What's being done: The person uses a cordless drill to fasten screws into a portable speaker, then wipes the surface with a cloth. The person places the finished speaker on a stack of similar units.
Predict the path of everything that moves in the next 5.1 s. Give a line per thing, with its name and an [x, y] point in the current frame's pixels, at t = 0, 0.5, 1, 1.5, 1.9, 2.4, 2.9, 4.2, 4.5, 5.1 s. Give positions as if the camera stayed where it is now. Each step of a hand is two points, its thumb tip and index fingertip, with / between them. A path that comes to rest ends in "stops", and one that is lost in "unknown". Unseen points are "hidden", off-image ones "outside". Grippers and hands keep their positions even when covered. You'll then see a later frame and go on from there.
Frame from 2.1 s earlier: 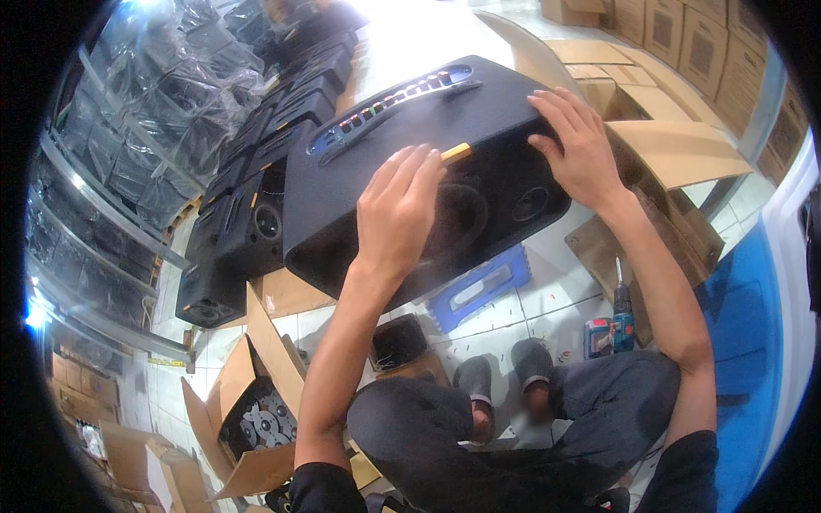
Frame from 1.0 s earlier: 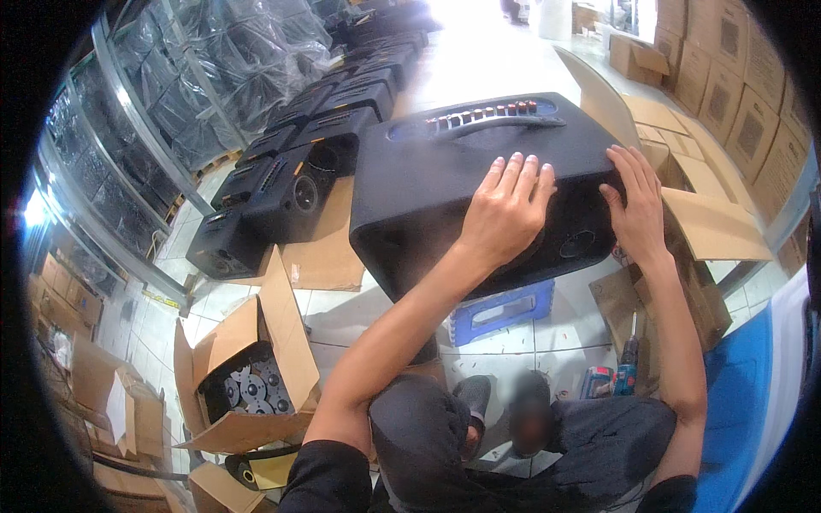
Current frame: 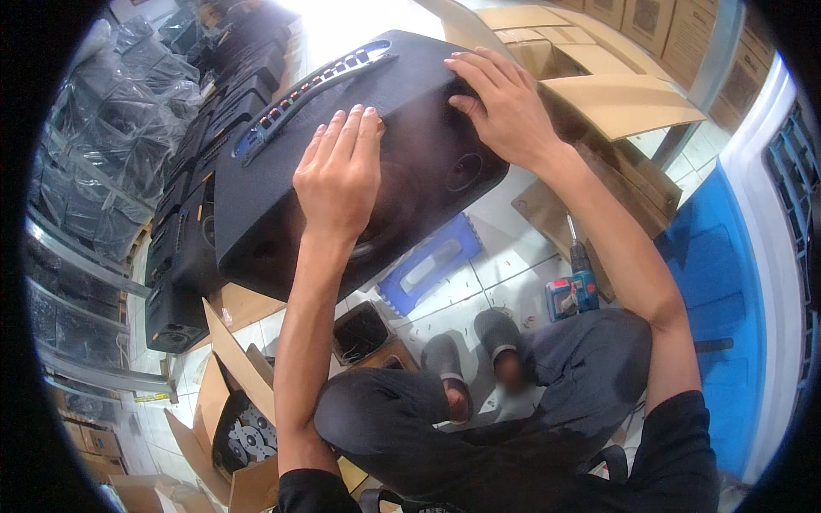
black portable speaker with orange strip: [366, 160] [367, 160] [365, 163] [347, 168] stops
left hand: [376, 132]/[371, 112] [379, 132]/[370, 113] [383, 135]/[372, 110] [391, 140]/[377, 109] [393, 144]/[379, 113] [278, 133]/[273, 131] [279, 146]/[257, 132] [271, 143]/[251, 135] stops
right hand: [453, 101]/[453, 63] [454, 123]/[450, 61] [452, 117]/[452, 60] [450, 113]/[456, 61] [454, 112]/[459, 62] stops

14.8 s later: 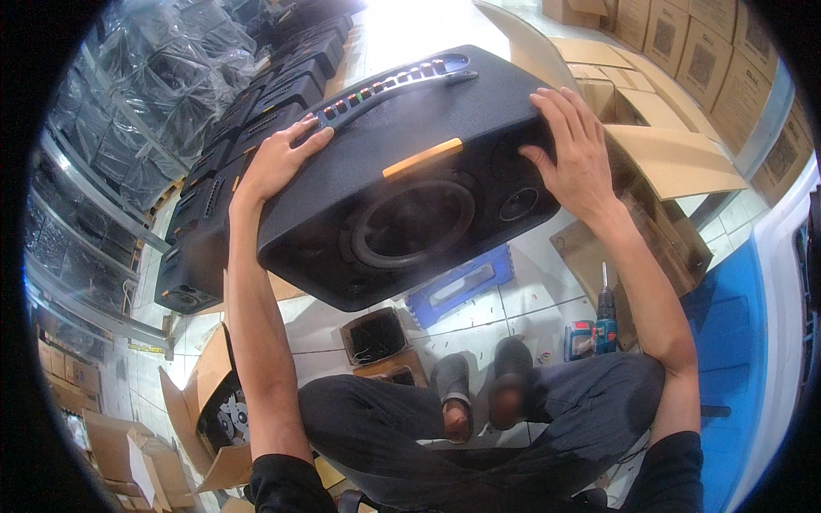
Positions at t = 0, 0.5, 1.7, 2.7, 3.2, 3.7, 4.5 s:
black portable speaker with orange strip: [410, 173] [410, 173] [411, 173] [395, 181] [412, 174] [425, 169] [419, 199]
left hand: [329, 135]/[309, 120] [330, 135]/[309, 121] [329, 136]/[314, 122] [287, 224]/[291, 192] [348, 352]/[388, 351] [360, 359]/[392, 349] [387, 321]/[413, 324]
right hand: [524, 149]/[536, 97] [525, 149]/[538, 97] [525, 152]/[536, 99] [554, 114]/[554, 78] unknown

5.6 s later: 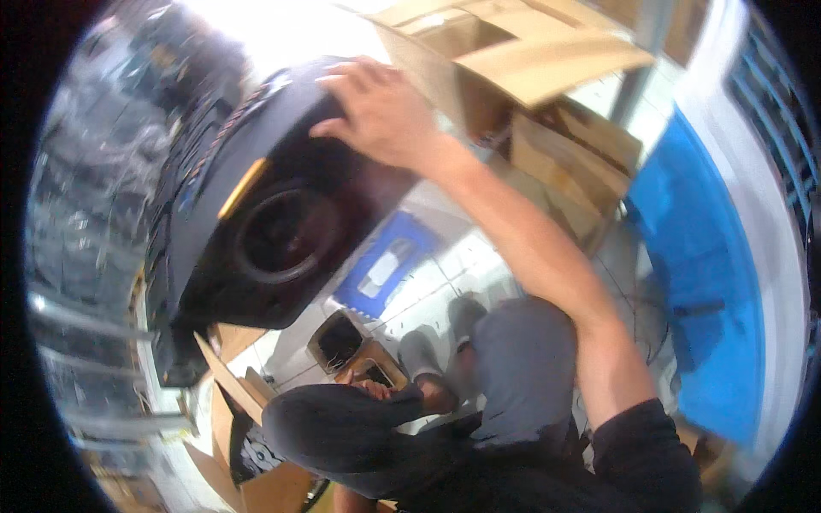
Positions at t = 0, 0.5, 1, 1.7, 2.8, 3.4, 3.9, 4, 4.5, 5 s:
black portable speaker with orange strip: [276, 199] [280, 192] [278, 193] [282, 191] [280, 194] [282, 201] [287, 200] [285, 203] [291, 212] [283, 193]
left hand: [345, 371]/[366, 369] [360, 372]/[378, 371] [361, 375]/[379, 375] [294, 384]/[315, 381] unknown
right hand: [313, 138]/[327, 84] [345, 130]/[346, 78] [352, 126]/[350, 75] [347, 126]/[344, 75] [347, 122]/[341, 73] [355, 108]/[344, 64] [358, 104]/[343, 64] [357, 102]/[342, 62] [359, 107]/[353, 65] [349, 121]/[343, 71]

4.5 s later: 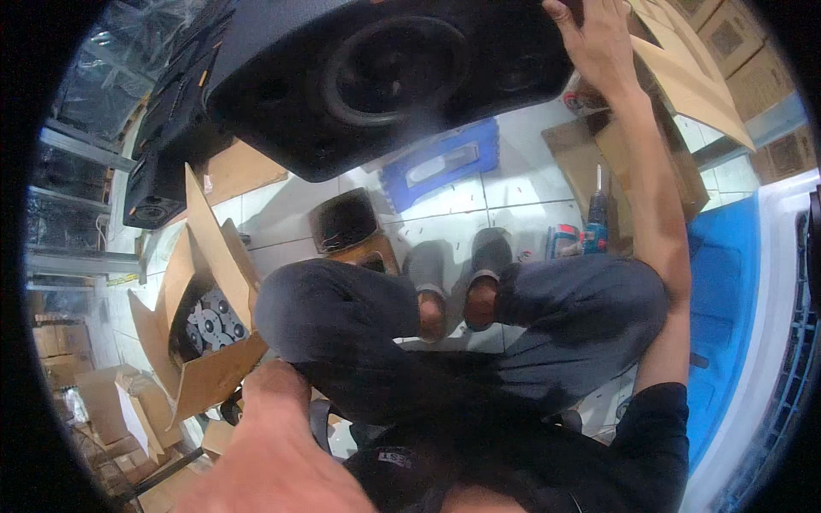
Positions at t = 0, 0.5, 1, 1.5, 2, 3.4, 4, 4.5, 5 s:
black portable speaker with orange strip: [391, 58] [398, 32] [398, 31] [396, 29] outside [390, 9] stops
left hand: outside/[538, 489] outside unknown
right hand: [550, 4]/outside [536, 8]/outside [534, 10]/outside [532, 6]/outside [604, 44]/[614, 13] [643, 153]/[648, 178] [627, 140]/[641, 161] [580, 115]/[596, 133] [546, 97]/[563, 125]

